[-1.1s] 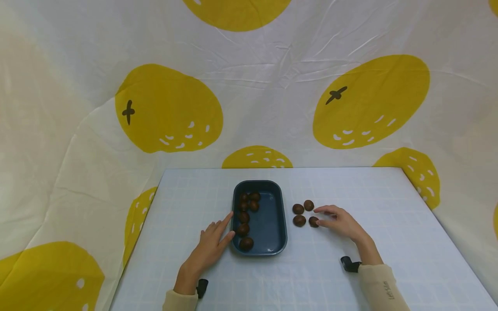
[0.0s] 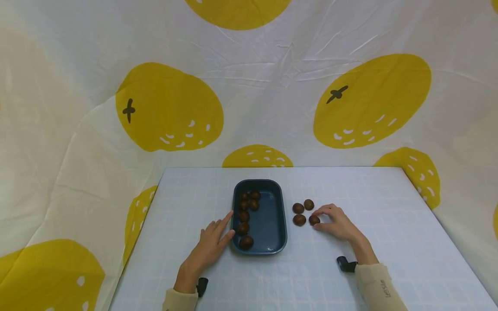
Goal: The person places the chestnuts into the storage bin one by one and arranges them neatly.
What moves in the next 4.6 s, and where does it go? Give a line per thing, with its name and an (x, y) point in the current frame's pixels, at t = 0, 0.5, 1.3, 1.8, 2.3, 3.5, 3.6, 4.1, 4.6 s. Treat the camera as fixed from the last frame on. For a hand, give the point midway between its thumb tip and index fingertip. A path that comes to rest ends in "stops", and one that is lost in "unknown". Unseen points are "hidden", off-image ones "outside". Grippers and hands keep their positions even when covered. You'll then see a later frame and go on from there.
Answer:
brown chestnut: (314, 220) (310, 212) (273, 189) (252, 195) (251, 201) (253, 210) stops
right hand: (315, 223) (309, 214) (271, 192) (250, 197) (249, 204) (252, 214) (252, 214) (252, 214) (255, 197)

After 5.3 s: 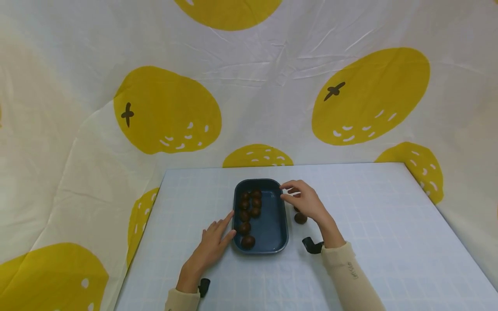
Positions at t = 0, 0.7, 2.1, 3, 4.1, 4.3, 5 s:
brown chestnut: (310, 203) (310, 203) (309, 203) (307, 199) (277, 197) (267, 195) (248, 202)
right hand: (281, 194) (310, 198) (310, 205) (306, 202) (276, 199) (266, 198) (247, 206)

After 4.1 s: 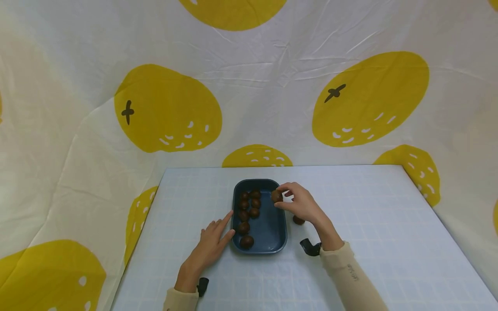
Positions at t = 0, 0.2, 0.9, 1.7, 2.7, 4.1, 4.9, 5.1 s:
brown chestnut: (276, 197) (267, 195) (247, 202) (249, 220) (255, 223) stops
right hand: (276, 199) (266, 198) (246, 206) (250, 222) (252, 223) (292, 205) (304, 219) (303, 221)

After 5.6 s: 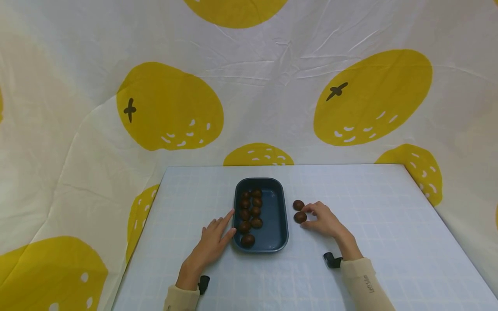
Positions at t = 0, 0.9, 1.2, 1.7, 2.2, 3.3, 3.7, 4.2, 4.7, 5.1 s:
brown chestnut: (300, 217) (300, 217) (300, 215) (297, 209) (287, 203) (246, 214) (252, 226) (255, 234) (256, 236) (262, 239)
right hand: (302, 220) (302, 220) (302, 219) (298, 213) (288, 207) (246, 216) (253, 228) (256, 236) stops

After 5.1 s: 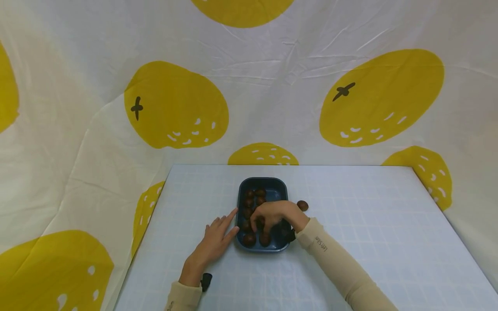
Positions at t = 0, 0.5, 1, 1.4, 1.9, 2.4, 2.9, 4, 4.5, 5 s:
brown chestnut: (302, 206) (302, 206) (302, 206) (302, 206) (302, 206) (302, 206) (302, 205) (296, 195) (280, 183) (268, 179)
right hand: (259, 238) (253, 219) (271, 206) (289, 198) (302, 198) (304, 204) (304, 208) (296, 198) (280, 185) (268, 180)

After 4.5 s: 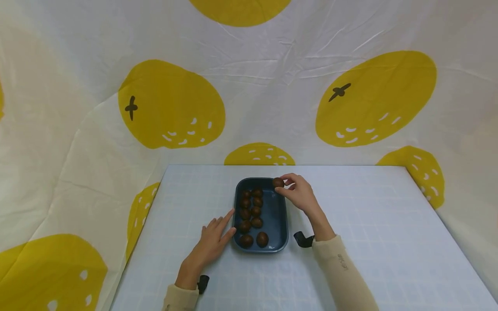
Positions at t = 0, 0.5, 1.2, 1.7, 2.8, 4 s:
brown chestnut: (278, 183) (266, 179) (268, 186) (270, 205) stops
left hand: (232, 222) (233, 222) (233, 222) (233, 222) (233, 222) (213, 239)
right hand: (277, 185) (265, 180) (268, 188) (270, 190) (283, 188) (316, 217)

